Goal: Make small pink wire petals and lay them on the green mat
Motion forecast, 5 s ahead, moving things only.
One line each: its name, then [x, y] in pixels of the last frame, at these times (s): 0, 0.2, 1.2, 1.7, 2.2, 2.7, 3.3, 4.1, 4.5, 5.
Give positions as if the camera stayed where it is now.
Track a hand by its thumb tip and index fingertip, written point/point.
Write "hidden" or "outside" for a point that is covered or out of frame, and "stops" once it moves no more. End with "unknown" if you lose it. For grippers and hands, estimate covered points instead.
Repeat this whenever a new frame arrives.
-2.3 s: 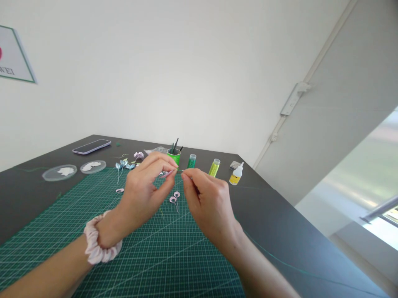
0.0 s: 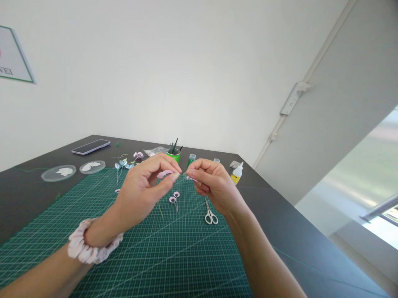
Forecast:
pink petal on a wire stem: [168, 174] [168, 173] [169, 175] [169, 170] [166, 162] [171, 170] [171, 170] [173, 174] stops
left hand: [174, 172]/[176, 183] [174, 170]/[176, 180] [175, 171]/[178, 181] [177, 168]/[178, 177] [172, 158]/[174, 166] [178, 168]/[181, 177] [178, 168]/[180, 176] [182, 173]/[184, 179] [184, 172]/[186, 180] [186, 174]/[186, 182]
right hand: [186, 170]/[190, 175] [181, 173]/[186, 179] [191, 169]/[190, 177] [184, 171]/[190, 178] [180, 173]/[185, 186] [191, 164]/[192, 175] [188, 163]/[191, 171] [188, 167]/[192, 176] stops

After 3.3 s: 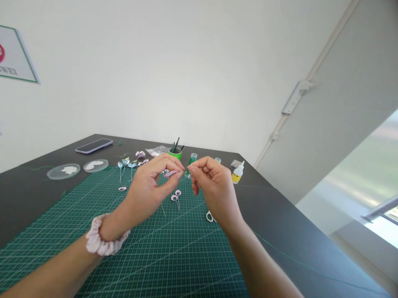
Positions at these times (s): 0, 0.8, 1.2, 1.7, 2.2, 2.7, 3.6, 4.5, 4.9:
pink petal on a wire stem: [173, 173] [174, 176] [175, 175] [176, 177] [178, 176] [172, 169] [174, 172] [172, 164] [173, 170]
left hand: [179, 171]/[181, 178] [183, 175]/[185, 180] [185, 175]/[186, 182] [186, 176]/[186, 183] [189, 176]/[188, 184] [182, 166]/[183, 173] [182, 168]/[184, 177] [179, 160]/[180, 167] [180, 166]/[182, 175]
right hand: [189, 166]/[191, 174] [188, 169]/[192, 178] [189, 171]/[191, 178] [190, 171]/[194, 177] [190, 170]/[195, 177] [187, 167]/[192, 173] [193, 164]/[191, 173] [181, 169]/[184, 181] [191, 168]/[187, 182]

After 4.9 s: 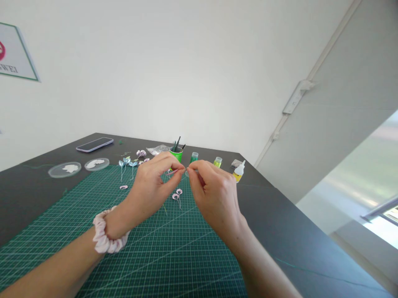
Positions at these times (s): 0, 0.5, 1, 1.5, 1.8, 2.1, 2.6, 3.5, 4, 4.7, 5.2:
thin green thread: [187, 169] [190, 172] [182, 170] [191, 167] [192, 173] [190, 172] [182, 171] [191, 173] [182, 172] [195, 168] [191, 172]
left hand: [181, 168]/[183, 177] [187, 171]/[186, 179] [180, 161]/[181, 168] [182, 168]/[184, 177] [188, 174]/[188, 182] [186, 172]/[186, 179] [180, 162]/[180, 170] [188, 174]/[188, 182] [178, 163]/[179, 170] [185, 170]/[187, 179] [187, 171]/[188, 179]
right hand: [191, 170]/[188, 183] [190, 171]/[195, 177] [183, 171]/[185, 182] [196, 165]/[192, 173] [192, 171]/[196, 178] [190, 171]/[194, 177] [185, 174]/[184, 187] [190, 173]/[196, 179] [183, 171]/[189, 181] [201, 167]/[198, 175] [190, 172]/[194, 180]

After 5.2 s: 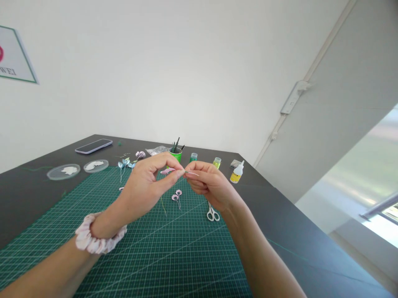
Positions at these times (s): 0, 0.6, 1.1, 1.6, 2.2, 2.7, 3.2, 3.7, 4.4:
pink petal on a wire stem: [170, 171] [167, 163] [173, 174] [172, 171] [167, 163] [172, 175] [171, 172] [165, 164] [174, 177]
thin green thread: [185, 171] [179, 170] [190, 171] [187, 171] [176, 170] [188, 168] [184, 171] [174, 175] [191, 171]
left hand: [181, 169]/[182, 177] [174, 159]/[176, 167] [181, 171]/[182, 180] [182, 170]/[183, 179] [174, 158]/[176, 166] [181, 172]/[183, 182] [180, 170]/[181, 179] [174, 159]/[176, 166] [184, 174]/[184, 183]
right hand: [184, 170]/[189, 178] [182, 171]/[183, 183] [194, 169]/[191, 178] [186, 167]/[190, 176] [177, 172]/[178, 184] [191, 166]/[191, 176] [182, 172]/[188, 179] [174, 176]/[180, 189] [192, 168]/[194, 177]

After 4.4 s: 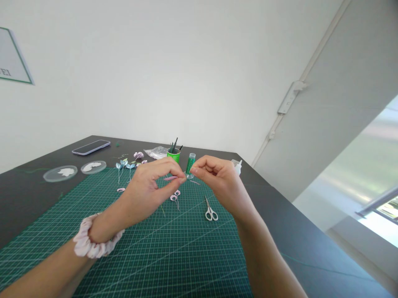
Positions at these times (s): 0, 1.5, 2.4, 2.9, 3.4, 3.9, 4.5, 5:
pink petal on a wire stem: [173, 178] [173, 177] [167, 167] [172, 178] [164, 165] [168, 171] [170, 174] [164, 165]
thin green thread: [190, 172] [189, 172] [182, 171] [188, 173] [175, 174] [188, 168] [187, 173] [177, 176]
left hand: [182, 176]/[182, 184] [182, 175]/[183, 185] [173, 162]/[175, 171] [182, 176]/[183, 186] [171, 163]/[173, 168] [176, 167]/[177, 177] [179, 173]/[179, 182] [171, 161]/[172, 168]
right hand: [191, 169]/[193, 178] [190, 170]/[194, 180] [185, 171]/[184, 182] [189, 169]/[192, 179] [176, 172]/[179, 181] [192, 169]/[190, 178] [188, 168]/[192, 176] [177, 175]/[182, 188]

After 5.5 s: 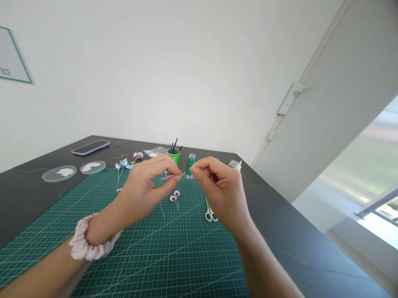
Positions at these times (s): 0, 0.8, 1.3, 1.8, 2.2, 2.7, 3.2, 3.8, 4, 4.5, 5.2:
pink petal on a wire stem: [170, 177] [164, 168] [169, 175] [170, 182] [167, 171] [167, 170] [172, 183] [162, 167] [162, 167] [169, 177] [165, 172]
thin green thread: [190, 171] [177, 179] [184, 172] [185, 177] [177, 178] [180, 174] [188, 178] [171, 177] [173, 178] [184, 173] [178, 174]
left hand: [178, 173]/[178, 183] [170, 164]/[171, 171] [179, 173]/[179, 183] [183, 182]/[179, 193] [176, 169]/[176, 177] [176, 165]/[176, 175] [182, 181]/[183, 191] [169, 163]/[171, 170] [169, 162]/[171, 171] [176, 172]/[176, 183] [173, 168]/[174, 176]
right hand: [193, 169]/[192, 179] [176, 177]/[183, 187] [184, 169]/[187, 178] [184, 174]/[188, 183] [174, 178]/[182, 188] [184, 177]/[184, 191] [188, 175]/[191, 185] [170, 176]/[175, 187] [174, 179]/[178, 192] [188, 175]/[186, 187] [177, 179]/[184, 186]

